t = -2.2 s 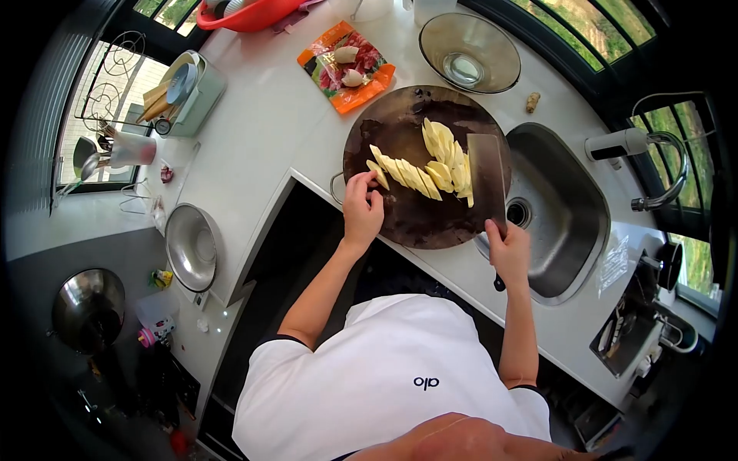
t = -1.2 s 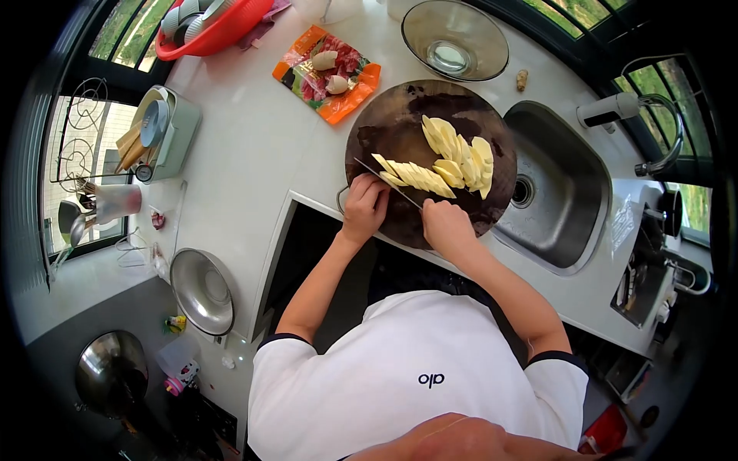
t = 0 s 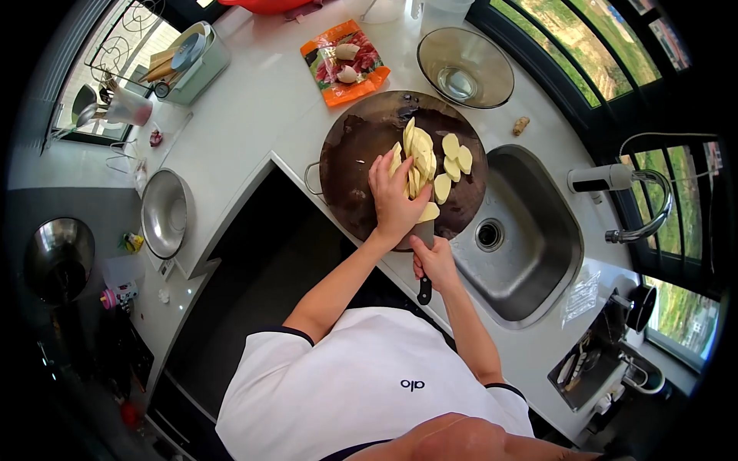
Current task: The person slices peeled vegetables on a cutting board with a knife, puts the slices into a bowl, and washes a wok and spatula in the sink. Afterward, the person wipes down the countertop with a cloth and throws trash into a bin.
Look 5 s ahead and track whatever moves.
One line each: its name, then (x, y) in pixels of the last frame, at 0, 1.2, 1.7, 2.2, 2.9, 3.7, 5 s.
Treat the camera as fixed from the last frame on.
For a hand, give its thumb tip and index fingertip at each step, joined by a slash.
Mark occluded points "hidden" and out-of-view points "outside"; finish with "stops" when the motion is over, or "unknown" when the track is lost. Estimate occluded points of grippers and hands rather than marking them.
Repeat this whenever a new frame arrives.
cleaver with black handle: (423, 233) (154, 208) (414, 178) (466, 192) (405, 180) (166, 191) (362, 148)
first batch of pale yellow vegetable slices: (415, 159) (162, 208) (168, 215) stops
second batch of pale yellow vegetable slices: (453, 161) (453, 161) (453, 161) (444, 154) (385, 109) (166, 209) (159, 221)
left hand: (427, 188)/(411, 160) (156, 201)/(154, 201) (313, 139)/(303, 115) (464, 179)/(453, 134) (409, 143)/(405, 121) (163, 199)/(157, 198) (146, 265)/(138, 263)
right hand: (412, 236)/(417, 254) (164, 222)/(174, 229) (407, 205)/(402, 221) (462, 210)/(459, 223) (392, 185)/(390, 201) (180, 206)/(191, 216) (351, 170)/(352, 146)

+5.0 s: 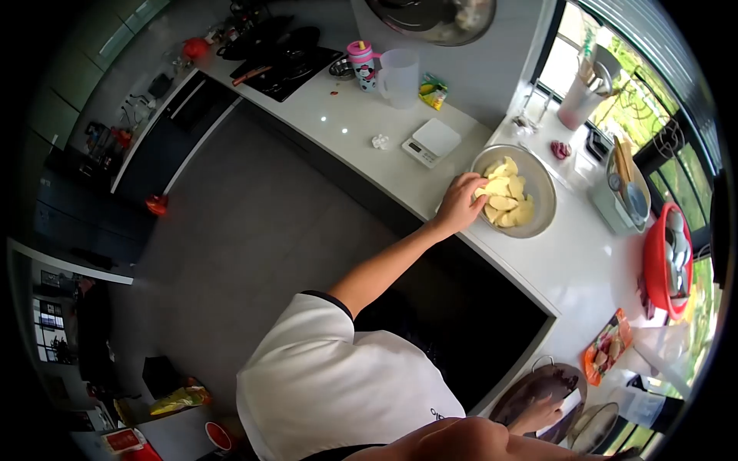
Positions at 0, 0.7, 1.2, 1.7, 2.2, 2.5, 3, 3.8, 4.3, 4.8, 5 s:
black wok with wooden handle: (295, 44) (295, 44) (295, 44) (291, 46) (283, 53) (276, 120) (256, 393) outside outside outside outside
metal spatula with wooden handle: hidden (277, 62) (277, 62) (284, 67) (289, 84) (283, 161) (275, 370) outside stops
left hand: (485, 196)/(485, 181) (244, 124)/(245, 121) (239, 80)/(231, 73) (247, 81)/(249, 81) (232, 100)/(235, 96) (203, 154)/(207, 151) (187, 323)/(195, 323) outside outside stops
right hand: (550, 399)/(565, 398) (316, 126)/(318, 118) (290, 87)/(294, 85) (255, 67)/(263, 74) (244, 97)/(253, 97) (202, 174)/(211, 174) (187, 352)/(189, 351) outside outside outside outside

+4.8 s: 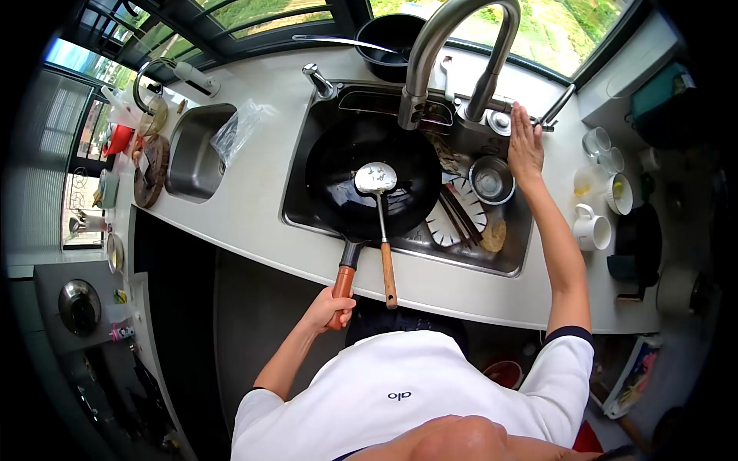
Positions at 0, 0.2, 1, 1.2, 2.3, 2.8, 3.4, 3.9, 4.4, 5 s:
black wok with wooden handle: (372, 177) (377, 186) (375, 197) (375, 197) (378, 199) (368, 199) (367, 194) (371, 193) stops
metal spatula with wooden handle: (382, 221) (382, 221) (418, 194) (421, 201) (506, 218) (510, 222) stops
yellowish scrubbing sponge: (494, 235) (494, 235) (494, 235) (494, 235) hidden (475, 233) (400, 137) (392, 231) (351, 207) (353, 181)
metal faucet lever: (528, 118) (554, 136) stops
left hand: (354, 304)/(349, 297) (365, 310)/(360, 304) (378, 314)/(371, 308) unknown
right hand: (522, 138)/(517, 110) (494, 165)/(503, 140) (450, 261)/(447, 237) (456, 249)/(443, 238) (490, 254)/(493, 245) (480, 249)/(476, 244) (403, 145)/(399, 130) (403, 244)/(393, 245) (361, 221)/(346, 213) (360, 191)/(349, 183)

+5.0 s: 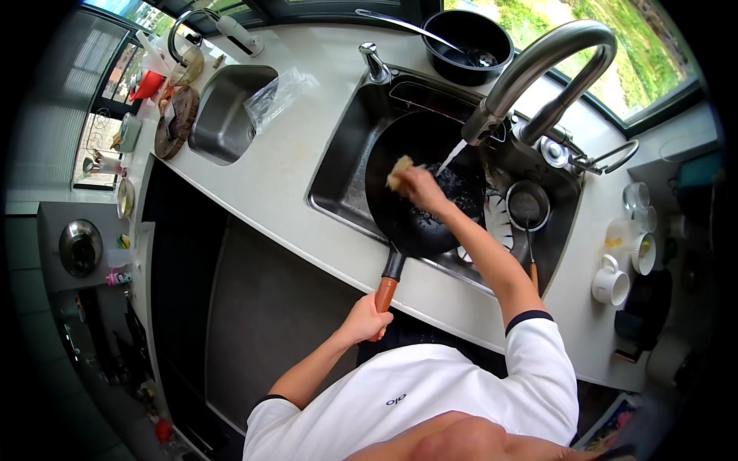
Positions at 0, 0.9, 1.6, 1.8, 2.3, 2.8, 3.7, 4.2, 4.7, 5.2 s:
black wok with wooden handle: (424, 184) (398, 175) (258, 217) (200, 275) (155, 353) (131, 365) (119, 335) (119, 334) (129, 323) (129, 323)
yellowish scrubbing sponge: (400, 174) (454, 213) (418, 212) stops
left hand: (390, 318)/(389, 305) (369, 319)/(364, 310) (325, 360)/(320, 348) (271, 385)/(270, 373) (196, 391)/(196, 388) (152, 380)/(153, 379) (129, 349)/(131, 349) (128, 352)/(131, 350) (144, 347)/(141, 348) (142, 345)/(141, 349)
right hand: (405, 184)/(397, 175) (463, 213)/(460, 201) (434, 222)/(426, 207) (427, 229)/(414, 200) (193, 293)/(186, 288) (153, 340)/(151, 339) (131, 324)/(131, 322) stops

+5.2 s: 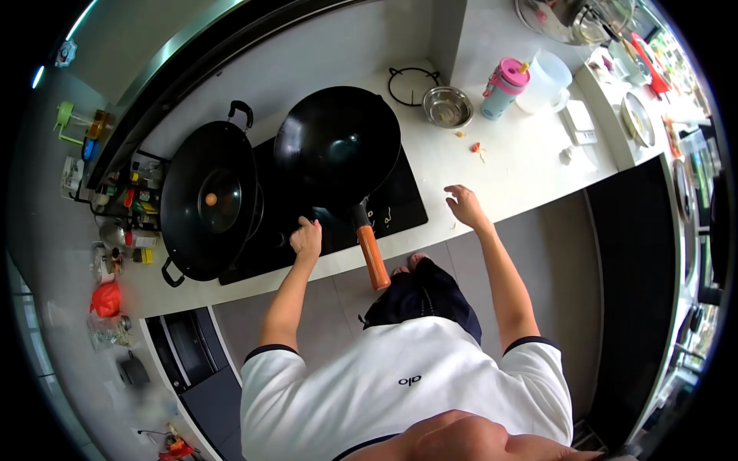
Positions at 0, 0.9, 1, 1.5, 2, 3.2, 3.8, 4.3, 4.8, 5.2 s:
metal spatula with wooden handle: hidden hidden hidden hidden (669, 393) (688, 364) (684, 344) (683, 343) (686, 344) (687, 349)
yellowish scrubbing sponge: (658, 349) (658, 349) (658, 349) (658, 349) (658, 349) (658, 349) (666, 341) (659, 322) (664, 328) (670, 332)
left hand: (317, 220)/(304, 225) (534, 310)/(535, 298) (568, 320)/(571, 310) (623, 384)/(624, 382) (647, 393)/(646, 392) (676, 363)/(674, 366) (676, 341)/(674, 345) (673, 341)/(673, 344) (676, 344)/(675, 347) (677, 348)/(676, 351)
right hand: (448, 199)/(446, 189) (590, 337)/(595, 329) (601, 358)/(605, 351) (605, 419)/(607, 417) (628, 421)/(630, 420) (677, 367)/(674, 367) (668, 346)/(670, 341) (662, 329)/(663, 325) (666, 336)/(668, 330) (672, 338)/(674, 334)

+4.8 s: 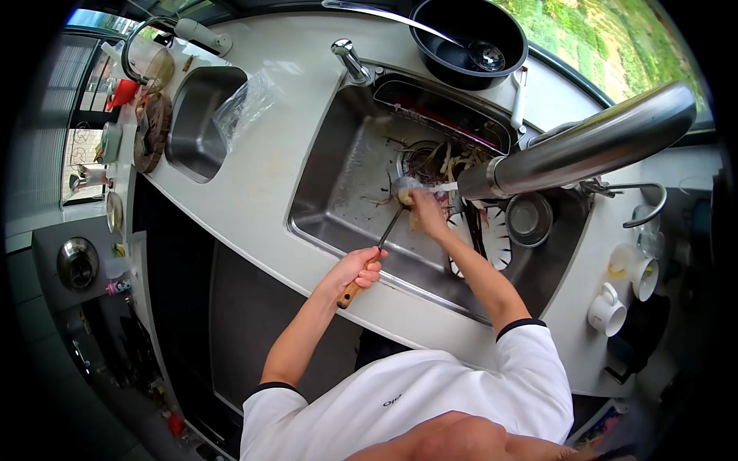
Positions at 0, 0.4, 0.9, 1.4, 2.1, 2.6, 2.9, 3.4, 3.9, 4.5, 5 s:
metal spatula with wooden handle: (387, 232) (398, 249) (390, 254) (393, 243) (399, 253) (387, 246) (405, 256) (400, 282) (419, 311) (373, 341) (321, 364)
yellowish scrubbing sponge: (406, 197) (406, 201) (456, 188) (404, 186) (409, 194) (452, 189) (484, 207) (448, 191) (524, 292) (508, 298) (508, 298)
metal faucet lever: (596, 188) (596, 188) (596, 188) (596, 188) (596, 188) (596, 188) (596, 188) (596, 188) (596, 188) (598, 195) (591, 253)
left hand: (376, 248)/(383, 255) (382, 260)/(390, 269) (377, 272)/(382, 284) (378, 279)/(368, 272) (374, 288)/(366, 280) (364, 283)/(355, 275) (375, 284)/(366, 277) (371, 305)/(363, 297) (413, 279)/(406, 289) (374, 319)/(366, 317) (359, 321)/(358, 318)
right hand: (417, 208)/(412, 194) (418, 209)/(412, 196) (458, 178)/(457, 168) (413, 192)/(410, 178) (428, 192)/(421, 181) (458, 191)/(454, 183) (494, 208)/(494, 198) (452, 192)/(449, 184) (525, 272)/(525, 267) (580, 176)/(587, 164) (454, 236)/(465, 212)

